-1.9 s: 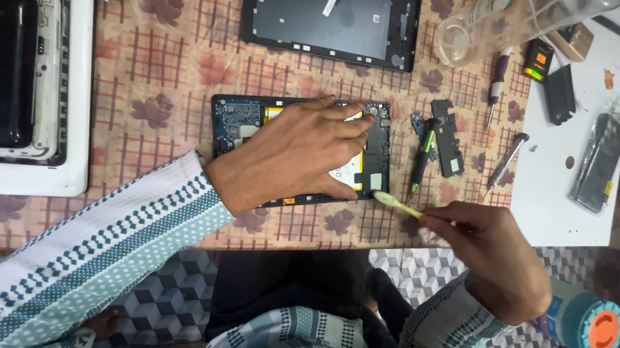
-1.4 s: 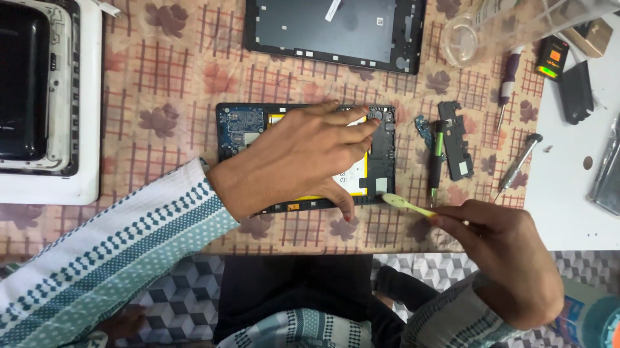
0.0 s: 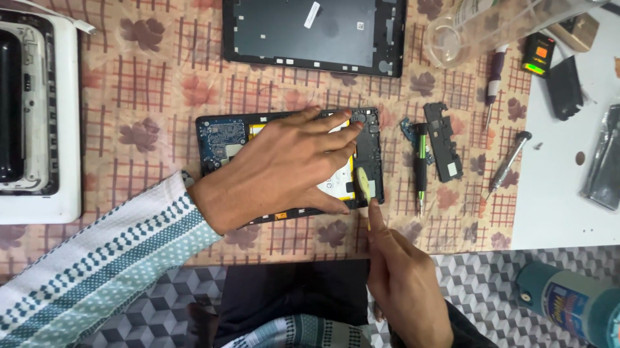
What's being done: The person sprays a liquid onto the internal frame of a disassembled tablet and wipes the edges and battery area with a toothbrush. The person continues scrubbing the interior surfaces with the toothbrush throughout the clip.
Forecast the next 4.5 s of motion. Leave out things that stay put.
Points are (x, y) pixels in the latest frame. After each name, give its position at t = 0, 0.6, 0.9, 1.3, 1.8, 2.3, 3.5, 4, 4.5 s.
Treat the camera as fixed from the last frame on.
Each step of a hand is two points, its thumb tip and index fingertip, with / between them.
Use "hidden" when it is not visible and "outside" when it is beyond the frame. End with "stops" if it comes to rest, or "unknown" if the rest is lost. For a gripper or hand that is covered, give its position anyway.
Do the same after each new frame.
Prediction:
yellow-green toothbrush: (371, 208) (369, 206) (372, 211) (374, 199) (373, 203) (390, 197) (383, 187) (396, 203) (432, 157)
opened tablet with exposed battery: (291, 165) (289, 165) (290, 164) (288, 163) (289, 162) (290, 162) (288, 162) (288, 157) (288, 150)
green and black screwdriver: (420, 167) (420, 167) (420, 167) (420, 167) (420, 167) (420, 167) (420, 167) (420, 167) (443, 154)
black plastic speaker cover: (443, 142) (443, 142) (443, 142) (443, 142) (443, 142) (443, 142) (443, 142) (443, 142) (456, 141)
small blue circuit board: (412, 136) (412, 136) (412, 136) (412, 136) (412, 136) (412, 136) (412, 136) (412, 136) (427, 141)
left hand: (338, 218)/(343, 147) (339, 215)/(339, 149) (338, 215)/(343, 147) (337, 214)/(343, 147) (337, 214)/(342, 147) (337, 210)/(342, 144) (336, 210)/(342, 143) (334, 214)/(341, 139) (337, 200)/(344, 128)
right hand: (378, 251)/(376, 206) (382, 248)/(375, 209) (381, 252)/(374, 211) (391, 242)/(383, 201) (382, 241)/(376, 205) (391, 242)/(385, 197) (387, 227)/(387, 190) (394, 232)/(399, 197) (431, 177)/(435, 164)

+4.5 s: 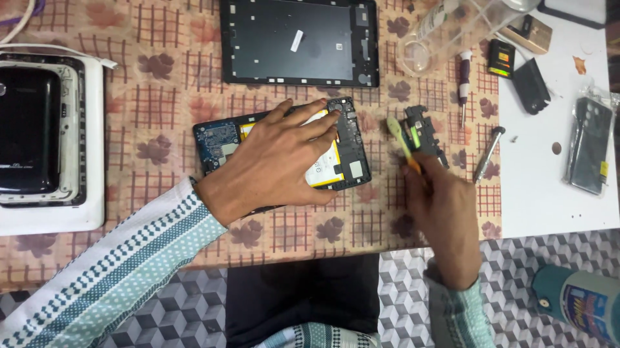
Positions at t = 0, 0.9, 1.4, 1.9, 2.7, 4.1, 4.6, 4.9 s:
yellow-green toothbrush: (407, 153) (375, 168) (374, 181) (376, 171) (371, 174) (356, 174) (357, 182) (354, 164)
opened tablet with exposed battery: (281, 157) (281, 149) stops
left hand: (328, 197)/(328, 134) (327, 190)/(326, 124) stops
right hand: (408, 170)/(411, 159) (386, 190)/(377, 163) (374, 199)/(375, 165) (379, 201)/(379, 163) (369, 200)/(370, 170) (353, 206)/(356, 171) (357, 210)/(359, 176) (355, 197)/(357, 163)

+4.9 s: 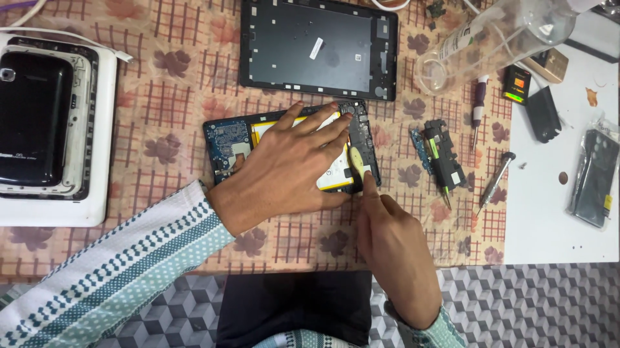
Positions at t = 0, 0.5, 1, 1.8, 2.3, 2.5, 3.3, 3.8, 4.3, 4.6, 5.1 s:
yellow-green toothbrush: (366, 181) (366, 181) (369, 189) (378, 185) (385, 182) (385, 170) (387, 181) (388, 183) (392, 175) (393, 182) (388, 171)
right hand: (364, 215)/(369, 180) (369, 216)/(369, 185) (366, 210)/(367, 180) (380, 206)/(378, 179) (384, 205)/(383, 178) (384, 200)/(386, 168) (386, 207)/(387, 178) (391, 207)/(389, 180) (398, 200)/(393, 175) (399, 205)/(391, 175) (398, 199)/(389, 170)

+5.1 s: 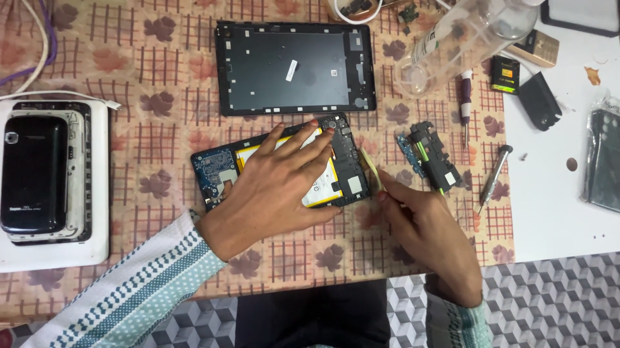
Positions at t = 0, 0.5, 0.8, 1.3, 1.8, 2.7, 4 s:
yellow-green toothbrush: (379, 180) (386, 197) (386, 195) (381, 194) (379, 224) (389, 212) (383, 206)
left hand: (332, 212)/(322, 156) (332, 213)/(322, 153) (333, 213)/(322, 154) (334, 212)/(324, 155) (337, 213)/(323, 155) (331, 214)/(323, 159) (325, 201)/(324, 158)
right hand: (391, 207)/(381, 179) (392, 213)/(380, 184) (392, 213)/(381, 187) (388, 220)/(383, 194) (378, 254)/(382, 223) (403, 226)/(388, 208) (399, 207)/(390, 198)

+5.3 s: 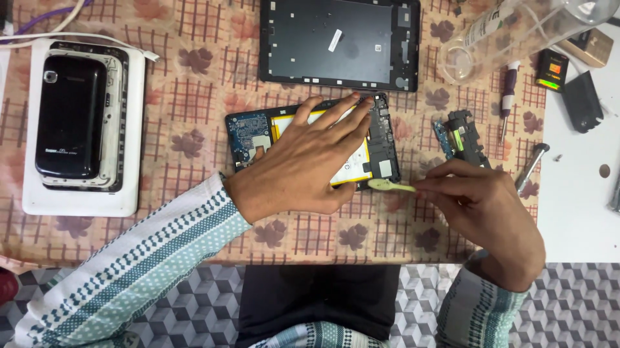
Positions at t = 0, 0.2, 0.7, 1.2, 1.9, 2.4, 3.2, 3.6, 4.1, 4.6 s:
yellow-green toothbrush: (409, 189) (404, 189) (391, 197) (408, 194) (405, 187) (408, 184) (416, 185) (417, 189) (415, 183) (420, 186)
right hand: (424, 195)/(414, 184) (421, 194)/(412, 184) (406, 203)/(399, 195) (427, 201)/(420, 189) (432, 194)/(416, 183) (430, 192)/(415, 179) (438, 191)/(421, 180) (446, 195)/(432, 182) (432, 187)/(421, 179) (441, 192)/(430, 179)

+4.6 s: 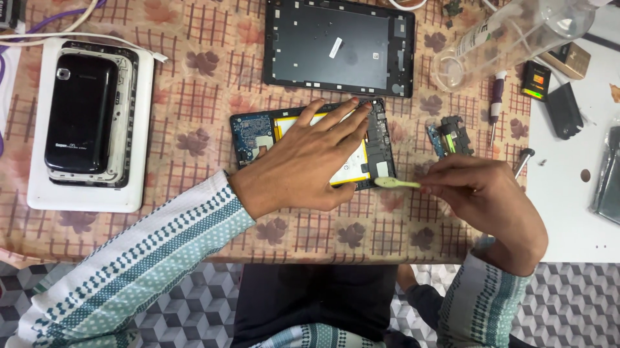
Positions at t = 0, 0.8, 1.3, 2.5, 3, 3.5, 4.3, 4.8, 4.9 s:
yellow-green toothbrush: (414, 185) (414, 184) (414, 184) (409, 183) (412, 185) (412, 180) (400, 185) (405, 181) (401, 186)
left hand: (346, 189)/(359, 126) (347, 189)/(359, 123) (346, 192)/(358, 123) (345, 188)/(356, 123) (345, 188)/(357, 123) (347, 187)/(357, 122) (346, 188)/(357, 120) (345, 180)/(358, 122) (340, 175)/(357, 122)
right hand: (433, 190)/(423, 178) (432, 191)/(423, 180) (433, 191)/(422, 180) (428, 190)/(417, 177) (431, 191)/(420, 180) (431, 186)/(422, 175) (419, 187)/(407, 176) (419, 189)/(407, 177) (420, 192)/(410, 180)

